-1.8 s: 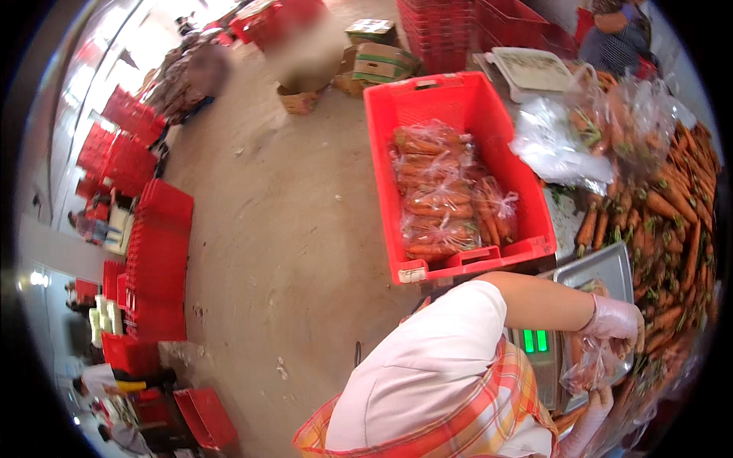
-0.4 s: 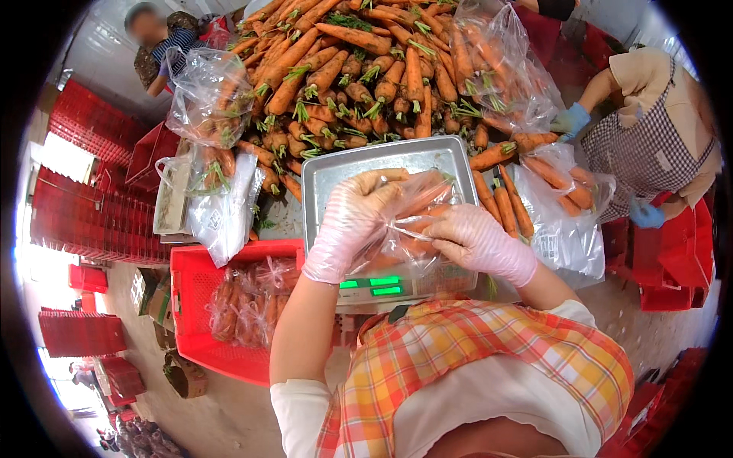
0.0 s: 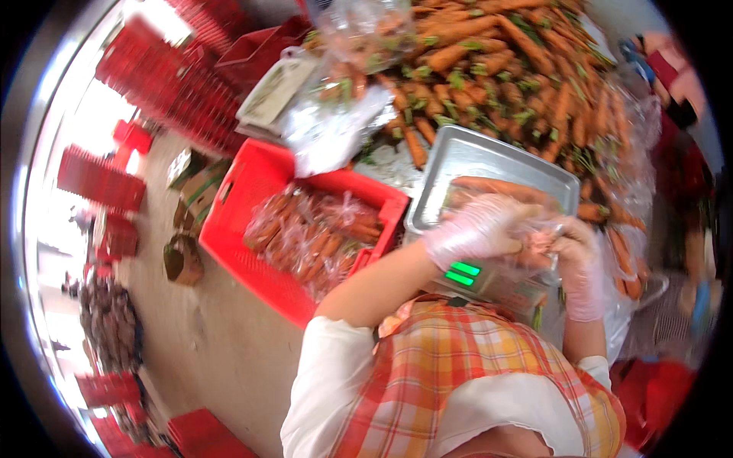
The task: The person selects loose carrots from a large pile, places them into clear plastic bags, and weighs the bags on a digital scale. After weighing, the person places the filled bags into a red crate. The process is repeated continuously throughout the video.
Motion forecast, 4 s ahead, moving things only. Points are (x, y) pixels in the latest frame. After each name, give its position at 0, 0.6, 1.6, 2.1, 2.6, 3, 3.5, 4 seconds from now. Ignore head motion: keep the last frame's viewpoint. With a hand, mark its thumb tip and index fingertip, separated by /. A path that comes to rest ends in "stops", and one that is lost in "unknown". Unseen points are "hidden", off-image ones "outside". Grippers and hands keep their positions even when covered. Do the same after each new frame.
clear plastic bag of carrots: (510, 223) (297, 219) (330, 235) stops
clear plastic bag of carrots: (613, 132) (613, 132) (620, 116) (617, 111) (582, 179) (514, 215) (544, 232) (502, 192)
left hand: (517, 245)/(534, 209) (301, 201)/(304, 196) (300, 184)/(296, 182) (324, 143)/(298, 118) (373, 137)/(368, 106) (431, 118)/(432, 82) (498, 167)/(446, 16) (509, 131)/(513, 92)
right hand: (546, 248)/(542, 240) (510, 164)/(498, 164) (609, 137)/(643, 142) (648, 47)/(645, 44) unknown

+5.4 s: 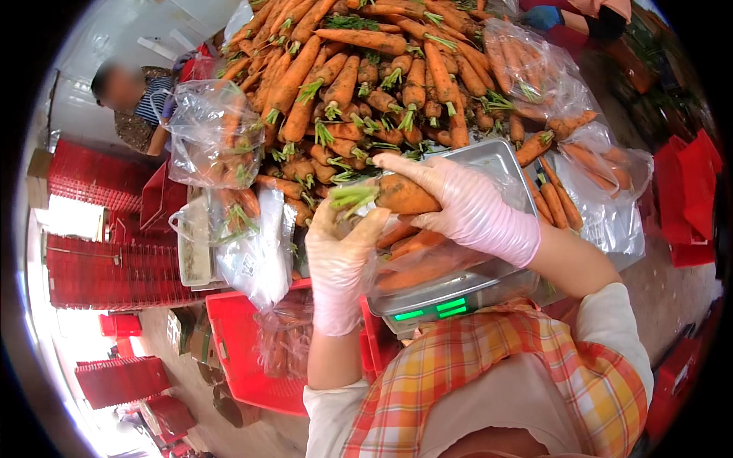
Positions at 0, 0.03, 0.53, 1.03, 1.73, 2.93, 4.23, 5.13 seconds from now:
clear plastic bag of carrots: (418, 250) (416, 248) (416, 247) (418, 244) (421, 245) (435, 230) (426, 250) (416, 235)
thick dirt-spotted carrot with green stem: (412, 195) (412, 193) (432, 203) (444, 200) (397, 221) (420, 233) hidden (411, 240)
left hand: (378, 209)/(362, 186) (381, 206)/(364, 184) (295, 165)/(307, 154) (275, 151)/(318, 145) (221, 252)/(331, 150) (238, 329)/(315, 217) (254, 350)/(330, 223) (253, 339)/(321, 216)
right hand: (414, 222)/(386, 163) (412, 220)/(384, 161) (419, 195)/(397, 206) (431, 173)/(407, 204) (398, 240)/(388, 214) (488, 200)/(492, 188) (411, 255)/(410, 253) (431, 256)/(434, 274)

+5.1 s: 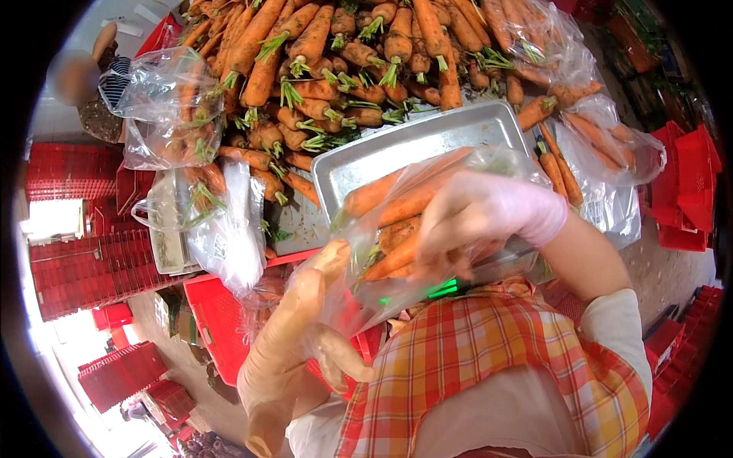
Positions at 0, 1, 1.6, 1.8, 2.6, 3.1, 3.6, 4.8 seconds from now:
clear plastic bag of carrots: (407, 223) (418, 238) (413, 241) (421, 232) (456, 225) (460, 222) (463, 209) (503, 248)
thick dirt-spotted carrot with green stem: (401, 235) hidden (416, 216) (432, 221) (445, 234) (445, 236) (464, 220) (504, 250)
left hand: (212, 392)/(278, 210) (234, 420)/(298, 216) (265, 424)/(323, 223) (272, 423)/(331, 225) (304, 424)/(366, 212) (318, 426)/(381, 205) (318, 420)/(376, 187) outside/(300, 254)
right hand: (424, 247)/(426, 264) (365, 209)/(349, 204) (406, 224)/(385, 202) (467, 216)/(445, 172) (496, 170)/(493, 143) (513, 218)/(514, 206) (506, 215)/(507, 205) (577, 204)/(572, 194)

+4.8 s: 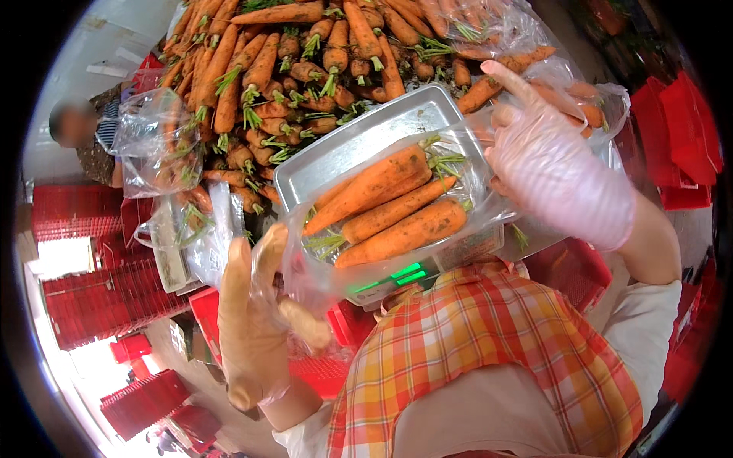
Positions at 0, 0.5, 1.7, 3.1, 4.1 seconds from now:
clear plastic bag of carrots: (389, 208) (370, 267) (374, 262) (411, 212) (423, 207)
thick dirt-spotted carrot with green stem: (395, 211) (377, 277) hidden hidden hidden
left hand: (225, 410)/(232, 233) (255, 302)/(151, 254) (385, 206)/(328, 89) (385, 210)/(381, 162) (366, 184)/(357, 154)
right hand: (515, 163)/(509, 155) (562, 101)/(546, 59) (379, 214)/(344, 185) (444, 158)/(450, 144) (511, 167)/(508, 141)

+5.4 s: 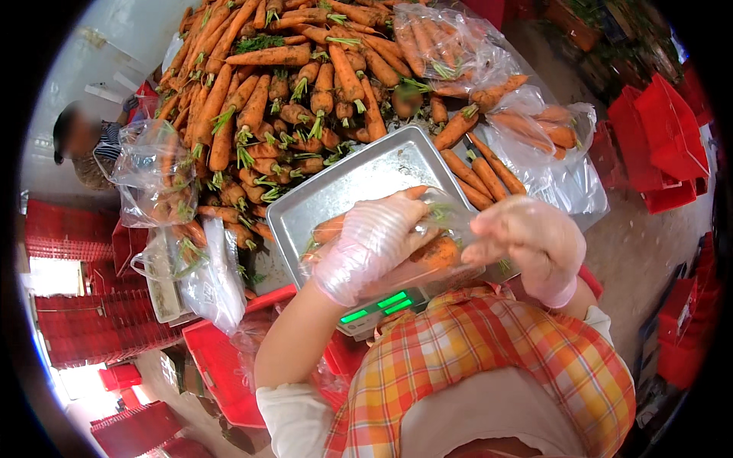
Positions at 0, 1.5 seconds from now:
left hand: (425, 233)/(429, 206) (224, 294)/(218, 253)
right hand: (499, 248)/(479, 229) (501, 154)/(503, 145)

